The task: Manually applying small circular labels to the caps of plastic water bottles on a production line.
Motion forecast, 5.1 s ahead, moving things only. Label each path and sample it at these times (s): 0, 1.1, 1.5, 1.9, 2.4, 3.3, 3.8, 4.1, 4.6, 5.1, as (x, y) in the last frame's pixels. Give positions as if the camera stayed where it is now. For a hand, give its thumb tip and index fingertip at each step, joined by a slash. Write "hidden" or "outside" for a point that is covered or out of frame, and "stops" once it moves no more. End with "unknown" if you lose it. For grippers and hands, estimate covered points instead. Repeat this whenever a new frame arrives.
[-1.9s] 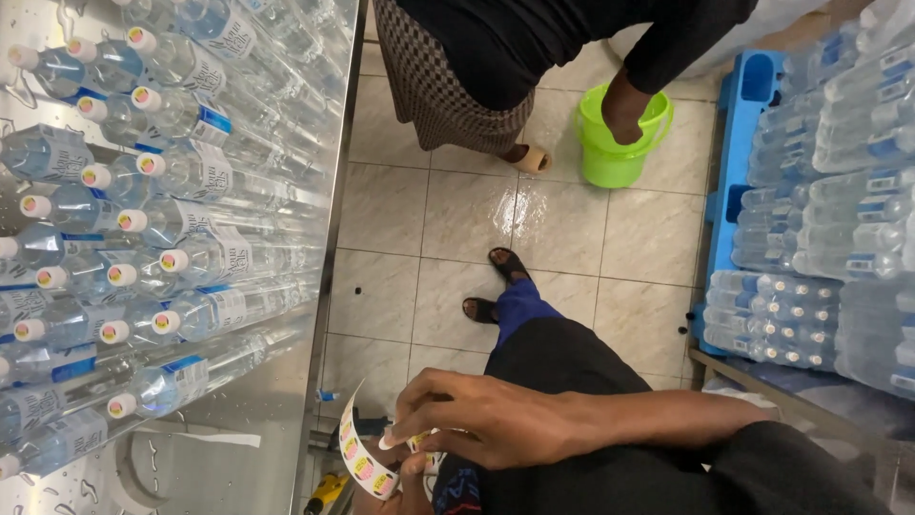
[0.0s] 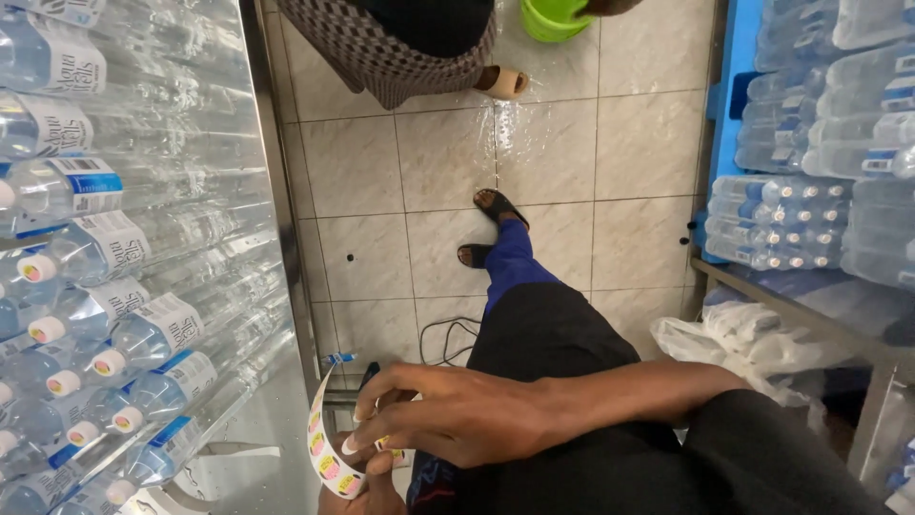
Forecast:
strip of round stickers: (326, 458) (351, 464) (373, 449) (378, 461) outside outside (811, 480) (840, 494) outside outside
round pink and yellow sticker: (350, 446) (364, 429) (391, 416) (398, 442) (488, 509) outside (868, 458) (890, 466) outside outside
left hand: (381, 441)/(389, 447) (418, 421)/(410, 421) (439, 400)/(429, 404) (439, 425)/(446, 424) (506, 480)/(504, 479) (684, 510)/(677, 508) (848, 435)/(837, 431) (878, 444)/(865, 442) (887, 483)/(869, 478) outside/(912, 511)
right hand: (385, 456)/(357, 448) (403, 417)/(364, 424) (430, 398)/(390, 412) (436, 418)/(398, 443) (522, 481)/(487, 509) outside (892, 407)/(875, 468) outside/(911, 478) outside outside

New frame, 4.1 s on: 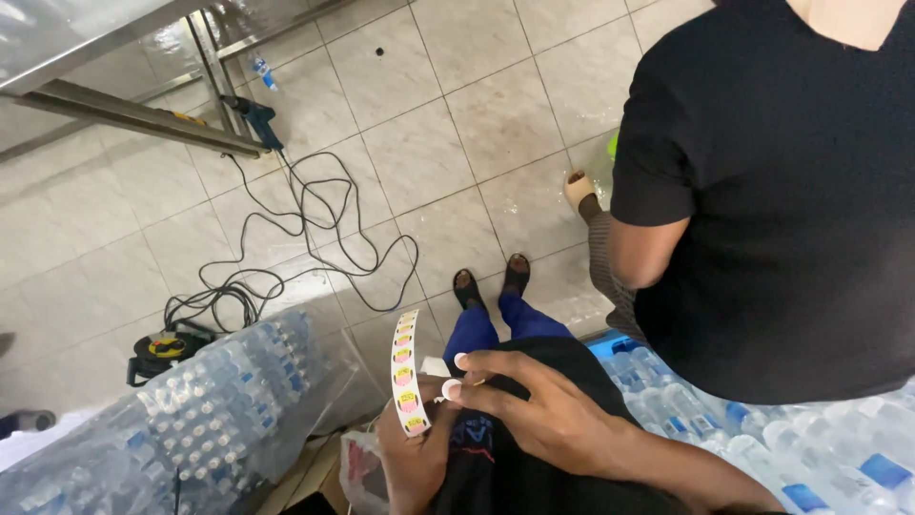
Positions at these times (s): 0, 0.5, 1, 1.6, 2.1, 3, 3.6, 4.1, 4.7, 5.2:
strip of round stickers: (405, 381) (370, 412) (356, 427) (370, 398) (379, 405) (458, 337) (431, 225) outside outside outside
round pink and yellow sticker: hidden hidden hidden hidden (461, 411) (600, 276) (825, 81) outside outside outside
round pink and yellow sticker: (452, 389) (418, 422) (409, 449) (463, 419) (469, 390) (581, 301) (720, 92) outside outside outside
round pink and yellow sticker: hidden hidden hidden hidden hidden (641, 316) (682, 127) outside outside outside
round pink and yellow sticker: hidden hidden hidden hidden hidden (554, 342) (637, 182) outside outside hidden
left hand: (457, 396)/(454, 388) (423, 424)/(420, 414) (409, 443)/(414, 435) (429, 430)/(422, 428) (440, 435)/(441, 395) (527, 361)/(511, 358) (497, 233)/(486, 241) outside outside outside
right hand: (500, 399)/(455, 392) (454, 435)/(416, 429) (443, 469)/(408, 461) (454, 464)/(464, 436) (463, 425)/(469, 413) (619, 384)/(636, 321) outside/(828, 73) outside outside outside

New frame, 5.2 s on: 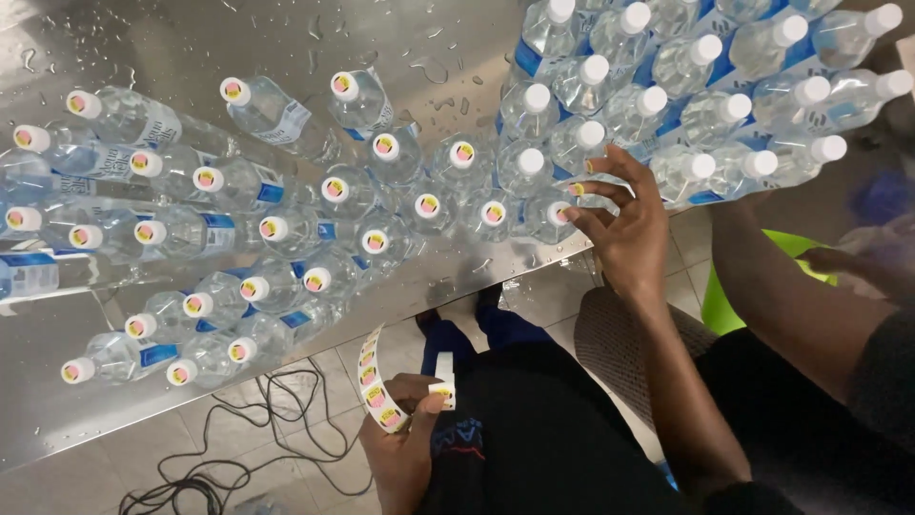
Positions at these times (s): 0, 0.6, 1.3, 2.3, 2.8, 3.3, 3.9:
strip of round stickers: (375, 389) (360, 340) (344, 324) (333, 331) (335, 331) (359, 328) (355, 335)
round pink and yellow sticker: (601, 213) (557, 214) hidden (556, 212) stops
round pink and yellow sticker: (589, 166) (562, 164) (532, 162) stops
round pink and yellow sticker: (578, 189) (574, 183) hidden (531, 93) stops
left hand: (441, 388)/(435, 395) (425, 354)/(419, 366) (409, 339)/(407, 345) (401, 345)/(397, 352) (406, 353)/(398, 364) (425, 358)/(417, 366) (422, 368)/(413, 374)
right hand: (569, 210)/(610, 150) (566, 200)/(596, 160) (537, 162)/(543, 120) (537, 88)/(557, 40) (548, 65)/(555, 64) (683, 139)/(678, 147) (620, 189)/(626, 193)

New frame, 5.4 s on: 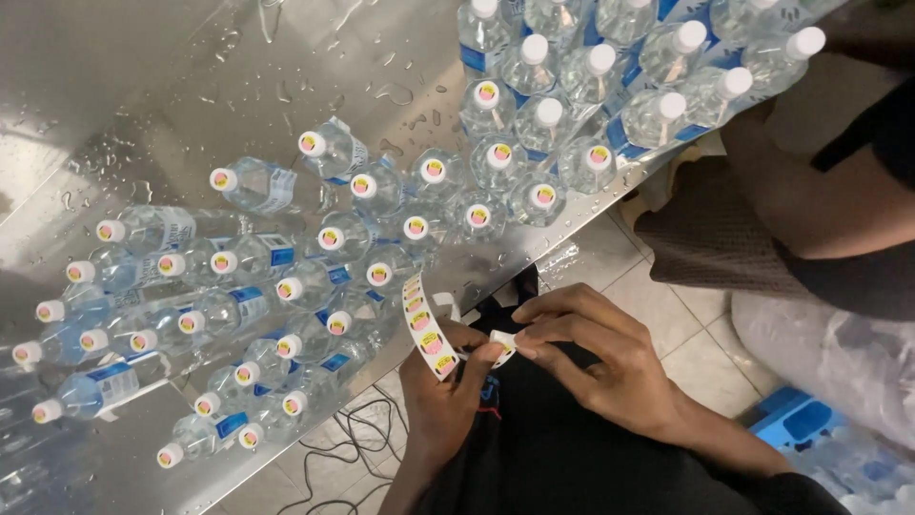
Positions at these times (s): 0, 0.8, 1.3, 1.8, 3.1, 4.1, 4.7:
strip of round stickers: (427, 335) (408, 353) (441, 364) (703, 362) (734, 310) (618, 309) (621, 289)
round pink and yellow sticker: hidden hidden hidden hidden (799, 326) (562, 102) (558, 106)
round pink and yellow sticker: hidden (479, 365) (496, 396) (676, 390) (812, 290) hidden hidden
left hand: (495, 340)/(488, 350) (464, 369)/(458, 366) (468, 425)/(460, 419) unknown
right hand: (524, 350)/(518, 340) (518, 373)/(504, 357) (541, 422)/(550, 397) (727, 414)/(751, 396) (833, 330)/outside (565, 98)/(546, 60) (565, 102)/(534, 87)

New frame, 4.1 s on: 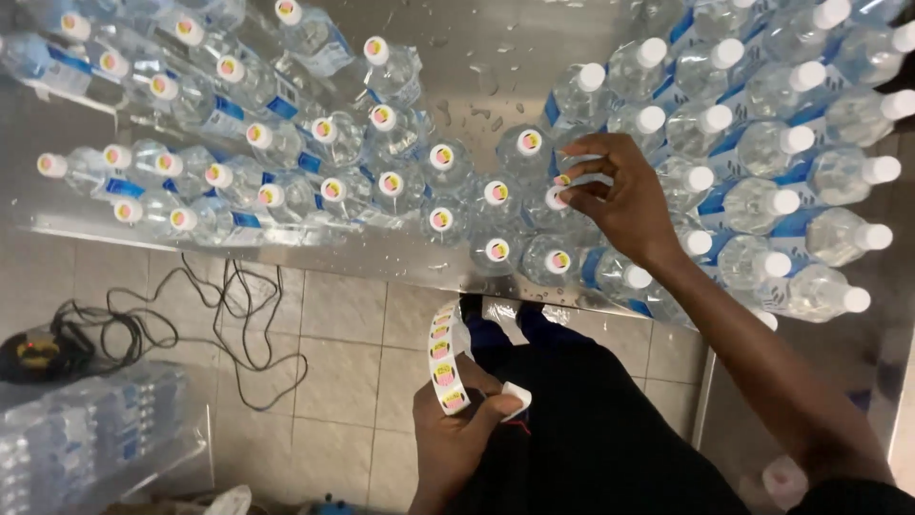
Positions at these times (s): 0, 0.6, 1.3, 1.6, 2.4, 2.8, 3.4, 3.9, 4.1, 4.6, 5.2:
strip of round stickers: (443, 369) (459, 357) (430, 346) (417, 346) (400, 343) (411, 341) (439, 321) (428, 316) (434, 335) (418, 340) (425, 344)
left hand: (520, 395)/(503, 407) (537, 369)/(520, 385) (503, 362)/(488, 377) (488, 361)/(477, 377) (471, 357)/(456, 372) (480, 360)/(463, 376) (496, 328)/(480, 349) (486, 331)/(481, 338) (492, 345)/(494, 325) (485, 362)/(463, 369) (485, 371)/(474, 366)
right hand: (562, 197)/(572, 158) (565, 201)/(549, 169) (597, 144)/(604, 96) (596, 126)/(604, 77) (595, 64)/(595, 27) (658, 38)/(660, 48) (666, 32)/(672, 51) (498, 346)/(491, 327) (510, 345)/(505, 332) (502, 382)/(508, 363) (498, 381)/(520, 366)

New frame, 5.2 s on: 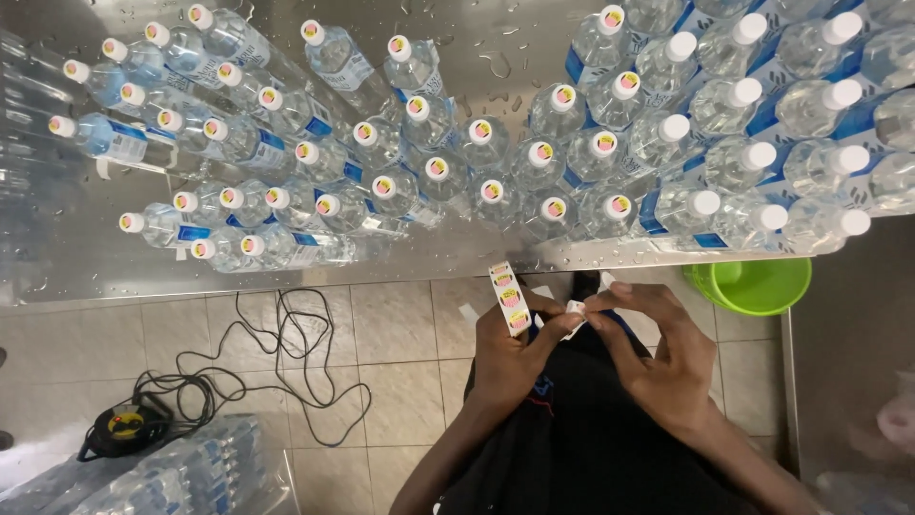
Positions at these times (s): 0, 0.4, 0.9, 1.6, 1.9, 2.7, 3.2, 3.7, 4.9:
strip of round stickers: (510, 299) (531, 284) (618, 274) (646, 260) (657, 252) (623, 259) (564, 305) (562, 307) (551, 315)
round pink and yellow sticker: hidden hidden hidden hidden (730, 277) (749, 239) (710, 200) stops
left hand: (575, 314)/(562, 314) (607, 315)/(586, 305) (682, 289)/(679, 283) (732, 272)/(706, 282) (739, 274)/(709, 269) (711, 278)/(678, 288) (652, 314)/(629, 323) (649, 318)/(622, 325) (635, 319)/(614, 332)
right hand: (593, 319)/(615, 293) (622, 322)/(654, 258) (703, 292)/(718, 232) (783, 270)/(811, 212) (764, 278)/(784, 221) (764, 241)/(794, 186) (716, 198)/(723, 158) (718, 180)/(736, 144) (764, 110)/(787, 68)

